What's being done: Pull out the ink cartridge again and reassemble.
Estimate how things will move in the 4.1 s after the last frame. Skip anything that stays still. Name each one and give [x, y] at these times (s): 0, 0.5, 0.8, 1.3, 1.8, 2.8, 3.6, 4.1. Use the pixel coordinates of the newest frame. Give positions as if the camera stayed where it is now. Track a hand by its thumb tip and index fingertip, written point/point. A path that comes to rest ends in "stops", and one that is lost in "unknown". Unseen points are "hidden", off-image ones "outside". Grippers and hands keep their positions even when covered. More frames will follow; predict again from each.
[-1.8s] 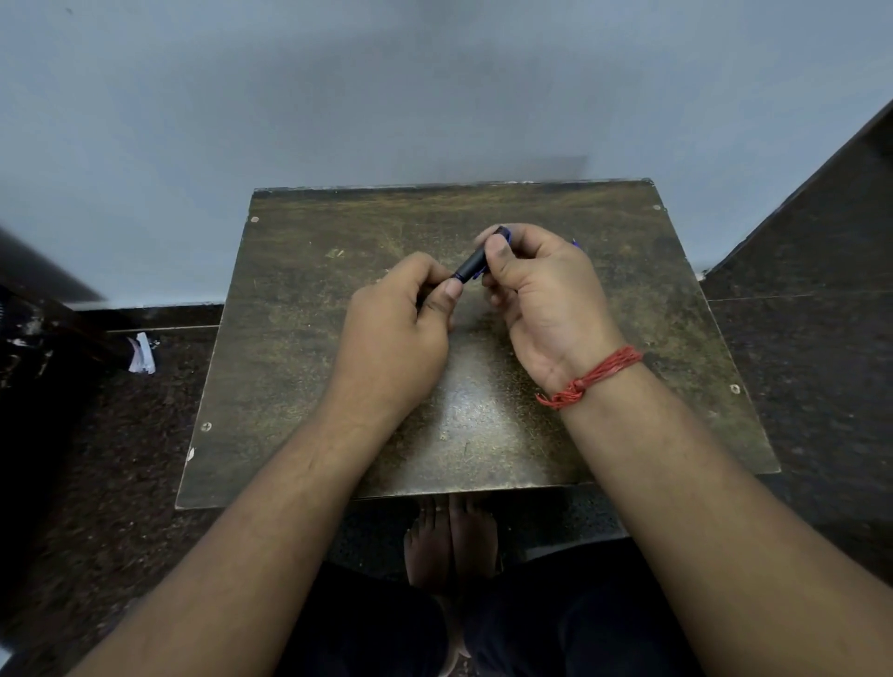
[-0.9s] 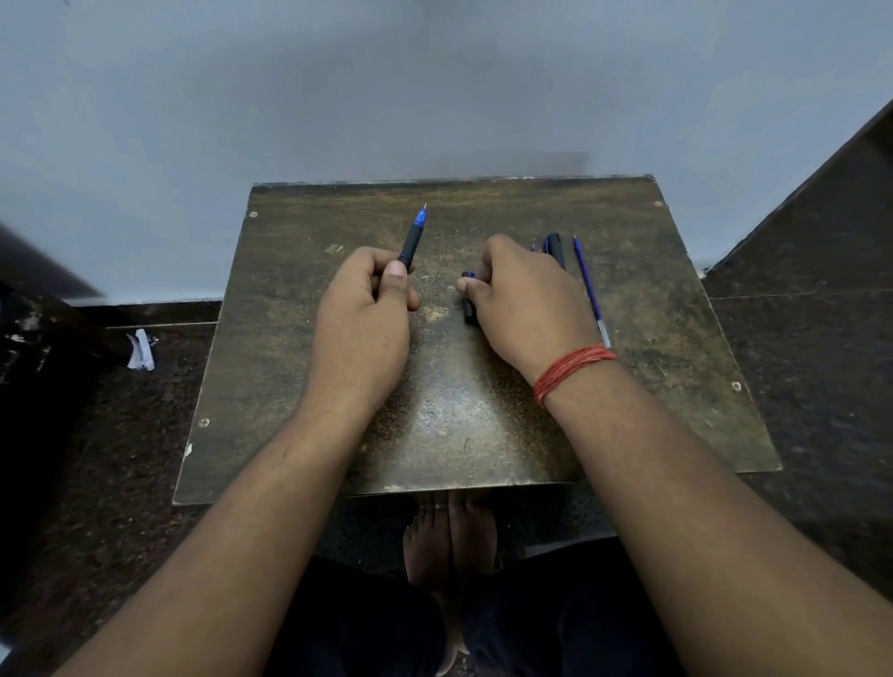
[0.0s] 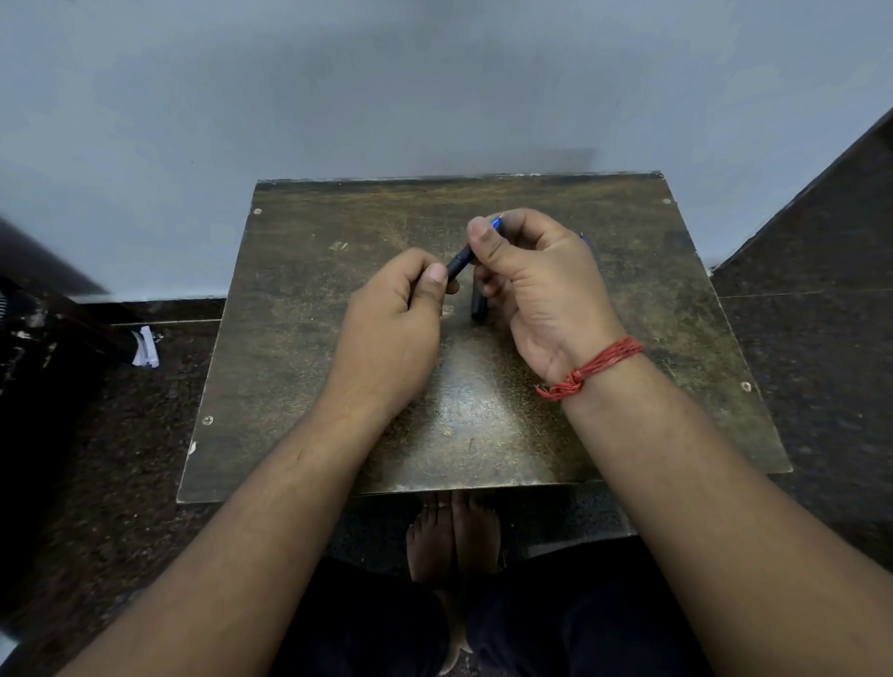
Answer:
right hand: [467, 229]/[480, 235] [468, 232]/[466, 227] [466, 245]/[481, 241] [469, 234]/[485, 235] [475, 244]/[489, 230] [487, 258]/[477, 223] [473, 239]/[477, 242] [470, 235]/[482, 244]

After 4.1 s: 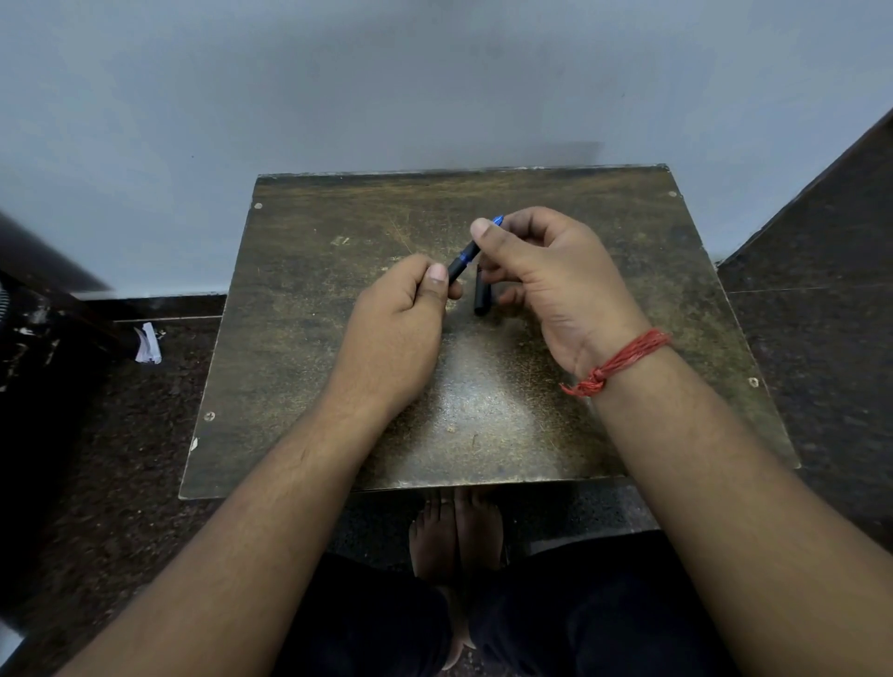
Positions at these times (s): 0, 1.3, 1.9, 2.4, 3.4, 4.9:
black pen grip with blue tip: [480, 241] [567, 187] [523, 263] [518, 271] [509, 290] [509, 290]
blue ink cartridge: hidden [482, 243] [469, 229] [472, 232] [540, 212] [621, 282]
right hand: [474, 229]/[486, 237] [569, 187]/[581, 179] [518, 257]/[526, 250] [508, 256]/[516, 251] [546, 194]/[552, 213] [586, 226]/[588, 228]

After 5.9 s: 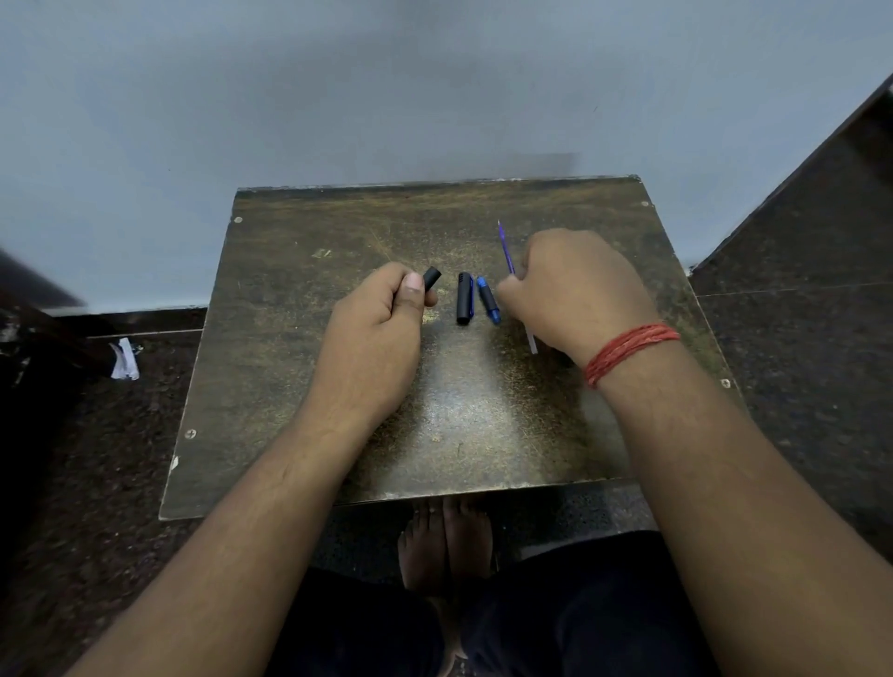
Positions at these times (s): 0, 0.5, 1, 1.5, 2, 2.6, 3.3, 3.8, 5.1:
black pen grip with blue tip: [488, 300] [488, 300] [488, 300] [488, 300] [488, 300] [497, 265] [519, 217] [467, 252] [472, 254]
blue ink cartridge: [516, 286] [500, 246] [501, 237] [455, 259] [454, 259] [446, 259] [460, 261] hidden hidden
left hand: [411, 272]/[434, 303] [413, 272]/[434, 303] [413, 273]/[436, 303] [417, 274]/[438, 306] [417, 273]/[438, 306] [412, 272]/[435, 303] [422, 277]/[442, 309] [420, 277]/[441, 309] [430, 277]/[445, 309]
right hand: [515, 280]/[537, 294] [492, 247]/[503, 236] [498, 232]/[508, 226] [484, 225]/[484, 234] [486, 224]/[483, 239] [501, 269]/[496, 250] [518, 214]/[525, 210] [467, 257]/[465, 245] [455, 240]/[474, 255]

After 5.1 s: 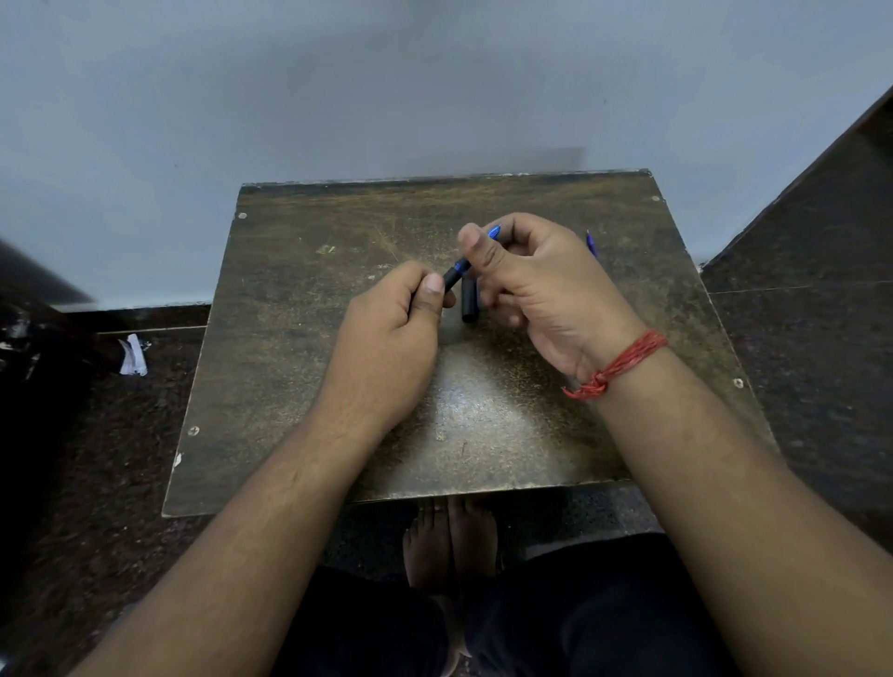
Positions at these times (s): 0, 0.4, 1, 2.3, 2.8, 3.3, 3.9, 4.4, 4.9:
black pen barrel: [438, 290] [439, 290] [435, 290] [433, 296] [430, 296] [425, 288] [401, 281] [406, 282] [416, 290]
black pen cap with blue clip: [470, 297] [470, 297] [470, 297] [470, 297] [470, 297] [470, 297] [461, 293] [483, 255] [502, 235]
black pen grip with blue tip: [477, 250] [478, 251] [476, 251] [478, 255] [478, 253] [474, 251] [434, 239] [437, 240] [453, 249]
left hand: [435, 273]/[450, 306] [435, 274]/[450, 305] [435, 272]/[450, 305] [439, 278]/[451, 306] [440, 276]/[450, 303] [435, 276]/[442, 294] [402, 264]/[415, 291] [405, 263]/[418, 291] [420, 272]/[429, 298]
right hand: [460, 235]/[480, 250] [459, 237]/[487, 253] [464, 235]/[489, 253] [469, 247]/[478, 245] [475, 240]/[473, 244] [465, 233]/[481, 246] [456, 290]/[471, 261] [494, 242]/[489, 223] [494, 252]/[486, 222]

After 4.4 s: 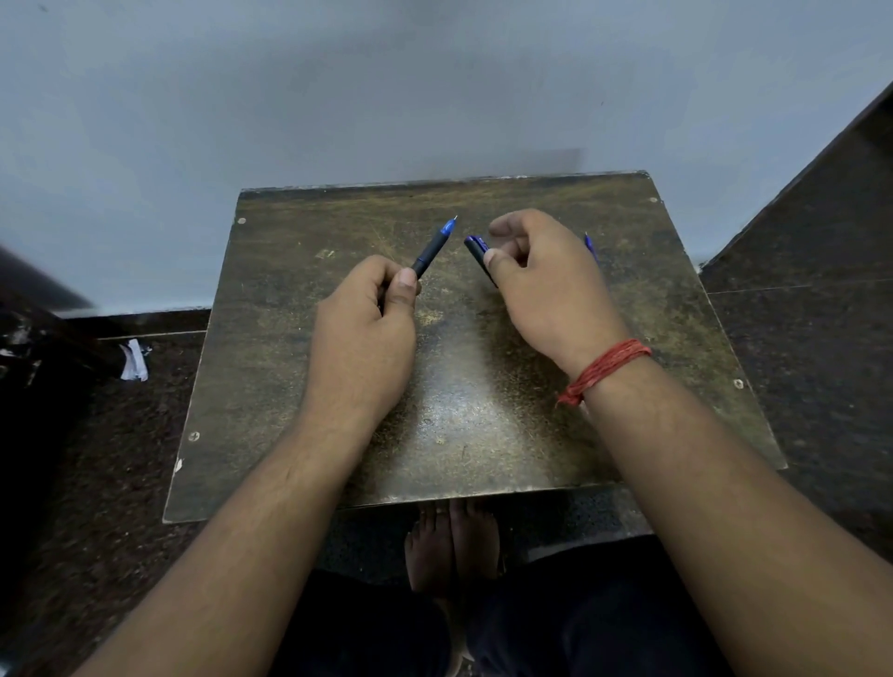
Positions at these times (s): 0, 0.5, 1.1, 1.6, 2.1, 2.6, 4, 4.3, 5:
black pen barrel: [405, 286] [415, 294] [426, 300] [418, 298] [423, 281] [525, 316] hidden [457, 331] [457, 331]
black pen cap with blue clip: [481, 258] [500, 238] [519, 220] [463, 246] [457, 231] [521, 225] [446, 256] stops
black pen grip with blue tip: [435, 244] [451, 253] [467, 260] hidden hidden hidden hidden hidden hidden
blue ink cartridge: [590, 247] [590, 247] [590, 247] [590, 247] [590, 247] [590, 247] [590, 247] [561, 251] [496, 261]
blue ink cartridge: [591, 286] [591, 286] [591, 286] [591, 286] [591, 286] [591, 286] [591, 286] [561, 280] [502, 266]
black capped pen with blue clip: [555, 266] [555, 266] [555, 266] [555, 266] [555, 266] hidden [429, 281] [437, 310] [437, 310]
left hand: [404, 267]/[417, 294] [418, 276]/[428, 302] [433, 283]/[435, 310] [419, 282]/[429, 306] [423, 276]/[430, 298] [461, 287]/[458, 281] [401, 280]/[357, 224] [431, 289]/[389, 229] [426, 286]/[386, 228]
right hand: [492, 245]/[487, 226] [492, 255]/[484, 225] [509, 233]/[512, 211] [456, 264]/[448, 227] [438, 249]/[451, 237] [515, 241]/[520, 245] [426, 301]/[443, 266] [527, 257]/[553, 243] [511, 293]/[499, 273]

